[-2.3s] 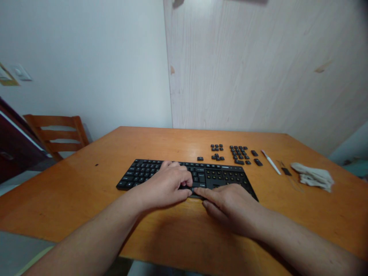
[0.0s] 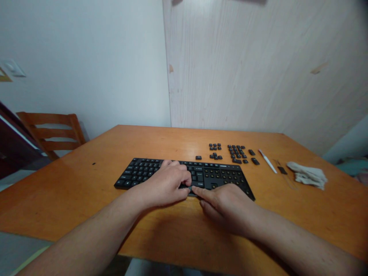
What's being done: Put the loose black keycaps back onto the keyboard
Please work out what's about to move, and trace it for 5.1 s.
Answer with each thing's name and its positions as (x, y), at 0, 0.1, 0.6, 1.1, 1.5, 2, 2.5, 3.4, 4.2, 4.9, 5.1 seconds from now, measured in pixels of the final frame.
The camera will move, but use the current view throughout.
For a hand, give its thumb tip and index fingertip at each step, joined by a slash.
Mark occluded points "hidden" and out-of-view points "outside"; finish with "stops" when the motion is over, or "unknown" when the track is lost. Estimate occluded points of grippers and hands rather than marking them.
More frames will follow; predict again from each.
left hand: (186, 191)/(187, 190) (186, 191)/(187, 189) (186, 190)/(188, 190) (186, 190)/(188, 190) (187, 191)/(188, 190) (185, 186)/(188, 186) (186, 183)/(190, 184) (187, 191)/(188, 189) (182, 178)/(183, 179) (176, 168)/(178, 168) (175, 167)/(177, 167)

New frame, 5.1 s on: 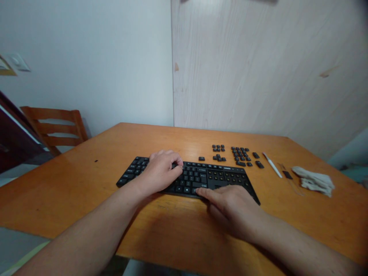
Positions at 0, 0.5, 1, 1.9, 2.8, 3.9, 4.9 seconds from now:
wide black keycap: (202, 159) (202, 159) (202, 159) (202, 159) (201, 158) (210, 187) (199, 191)
left hand: (178, 167)/(180, 168) (178, 167)/(180, 168) (181, 165)/(181, 166) (184, 170)/(186, 168) (185, 172)/(186, 171) (187, 175)/(188, 172) (194, 188)/(196, 188)
right hand: (214, 205)/(197, 194) (214, 205)/(197, 195) (225, 179)/(216, 171) (208, 158)/(206, 157) (203, 159)/(203, 158) (213, 191)/(213, 190) (206, 195)/(210, 201)

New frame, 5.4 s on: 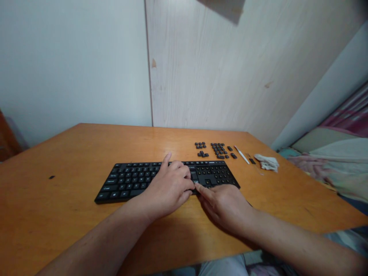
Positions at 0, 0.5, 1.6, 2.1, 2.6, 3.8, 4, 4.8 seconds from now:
left hand: (191, 190)/(193, 192) (192, 192)/(193, 196) (189, 193)/(190, 172) (187, 199)/(182, 161) (181, 196)/(178, 160) (178, 192)/(174, 157) (178, 192)/(174, 158) (183, 158)/(172, 149)
right hand: (204, 198)/(196, 189) (208, 203)/(195, 187) (210, 204)/(200, 197) (231, 171)/(228, 174) (229, 174)/(230, 179) (225, 170)/(226, 177) stops

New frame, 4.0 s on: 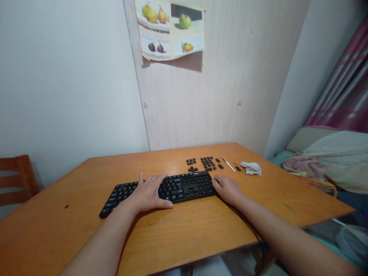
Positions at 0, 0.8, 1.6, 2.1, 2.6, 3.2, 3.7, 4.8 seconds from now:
small black keycap: (187, 160) (187, 160) (187, 160) (187, 160) (187, 161) (187, 162) (186, 159) (183, 178)
left hand: (171, 206)/(167, 176) (172, 175)/(165, 169) (170, 177)/(166, 183) stops
right hand: (213, 181)/(216, 187) (212, 181)/(216, 188) (201, 161)/(201, 162) (193, 160)/(193, 161) (188, 160)/(188, 158) (187, 162)/(189, 161) (188, 160)/(189, 161) (188, 180)/(187, 180)

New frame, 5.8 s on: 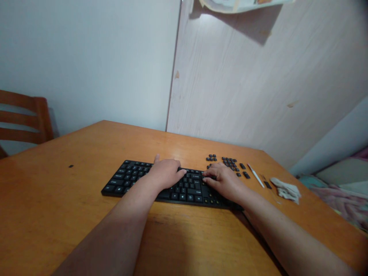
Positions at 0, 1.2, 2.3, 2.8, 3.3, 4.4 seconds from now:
left hand: (187, 171)/(179, 173) (188, 171)/(178, 173) (187, 169)/(177, 172) (191, 171)/(182, 171) (198, 172)/(193, 170) (198, 174)/(192, 172)
right hand: (205, 179)/(204, 179) (205, 180)/(204, 182) (209, 179)/(203, 181) (208, 178)/(203, 180) (213, 169)/(206, 170) (214, 165)/(208, 164)

